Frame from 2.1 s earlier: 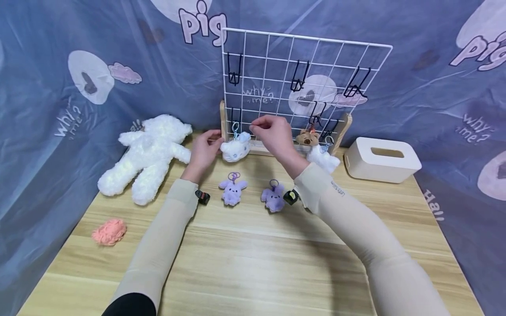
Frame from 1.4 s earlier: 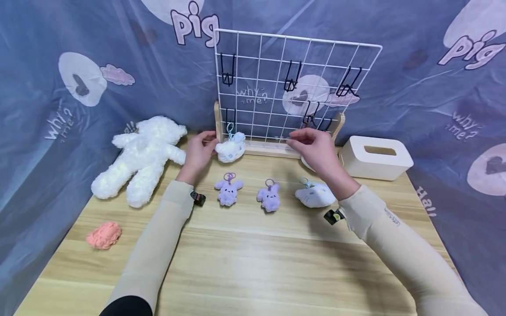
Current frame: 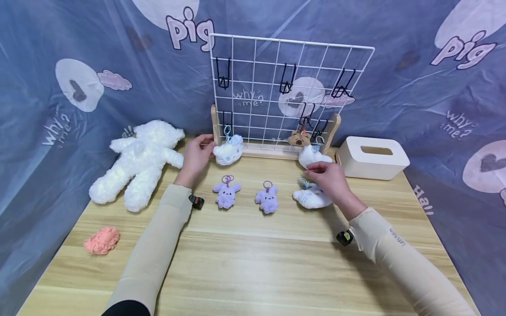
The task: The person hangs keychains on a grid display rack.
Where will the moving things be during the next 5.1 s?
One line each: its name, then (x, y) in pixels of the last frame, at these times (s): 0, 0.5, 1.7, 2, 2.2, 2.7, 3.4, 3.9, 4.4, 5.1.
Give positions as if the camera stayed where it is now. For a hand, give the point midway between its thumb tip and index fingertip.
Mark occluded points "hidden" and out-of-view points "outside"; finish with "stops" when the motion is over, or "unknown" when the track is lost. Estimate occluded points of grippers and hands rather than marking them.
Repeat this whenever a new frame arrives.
white cat plush keychain: (312, 198) (310, 198) (311, 202) (311, 203) (311, 202) (312, 203) (314, 202) (318, 196) (321, 184) (324, 176)
right hand: (311, 171) (310, 174) (308, 186) (309, 185) (309, 185) (313, 179) (321, 173) (329, 169) (333, 165) (338, 155)

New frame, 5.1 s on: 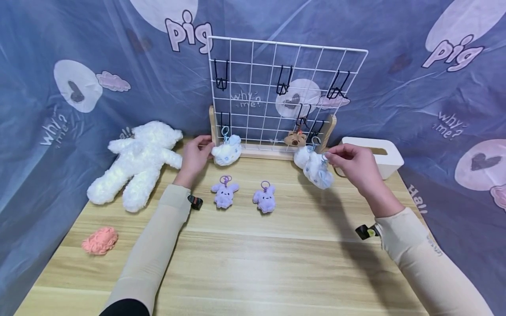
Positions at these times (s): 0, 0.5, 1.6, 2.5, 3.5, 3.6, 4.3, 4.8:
white cat plush keychain: (319, 171) (322, 161) (331, 141) (331, 128) (325, 120) stops
right hand: (333, 154) (340, 141) (352, 114) (353, 97) (347, 92) (347, 91) (349, 91) (360, 108)

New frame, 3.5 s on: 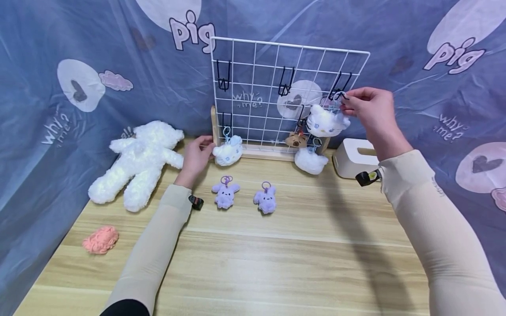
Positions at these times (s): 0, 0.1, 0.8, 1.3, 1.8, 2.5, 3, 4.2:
right hand: (348, 93) (349, 93) (351, 92) (362, 109) (319, 149) (276, 176) (271, 186) (272, 187)

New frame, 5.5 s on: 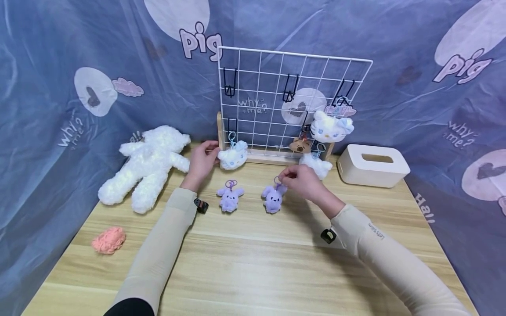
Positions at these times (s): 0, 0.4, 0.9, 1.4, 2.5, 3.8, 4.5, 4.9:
purple bunny plush keychain: (274, 199) (274, 196) (274, 189) (276, 185) (277, 160) (290, 125) (286, 122) (285, 118)
right hand: (286, 181) (287, 178) (287, 174) (287, 170) (289, 144) (303, 97) (299, 98) (299, 96)

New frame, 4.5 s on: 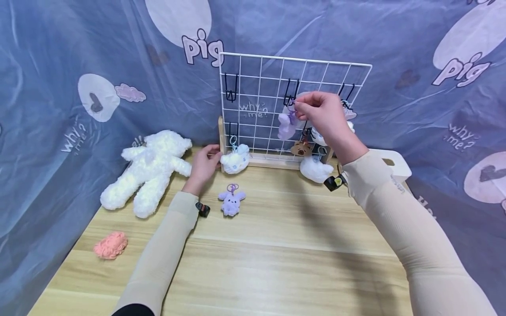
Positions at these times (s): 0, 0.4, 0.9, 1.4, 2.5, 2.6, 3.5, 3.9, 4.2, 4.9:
right hand: (300, 102) (299, 100) (299, 99) (299, 99) (304, 107) (304, 111) (274, 145) (251, 165) (243, 176) (233, 186)

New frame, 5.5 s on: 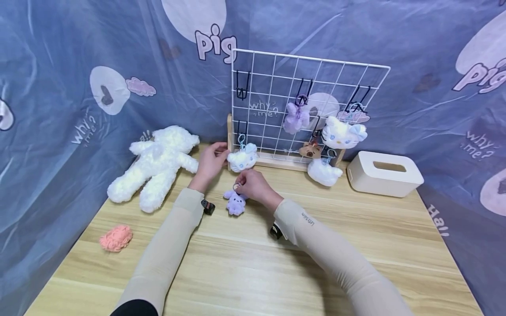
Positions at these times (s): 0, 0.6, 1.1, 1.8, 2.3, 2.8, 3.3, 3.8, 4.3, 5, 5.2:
purple bunny plush keychain: (236, 204) (237, 201) (238, 198) (237, 178) (236, 169) (233, 152) (232, 137) (234, 127) (237, 126) (238, 124) (237, 122)
right hand: (240, 188) (240, 186) (243, 180) (240, 165) (242, 153) (242, 130) (242, 110) (244, 97) stops

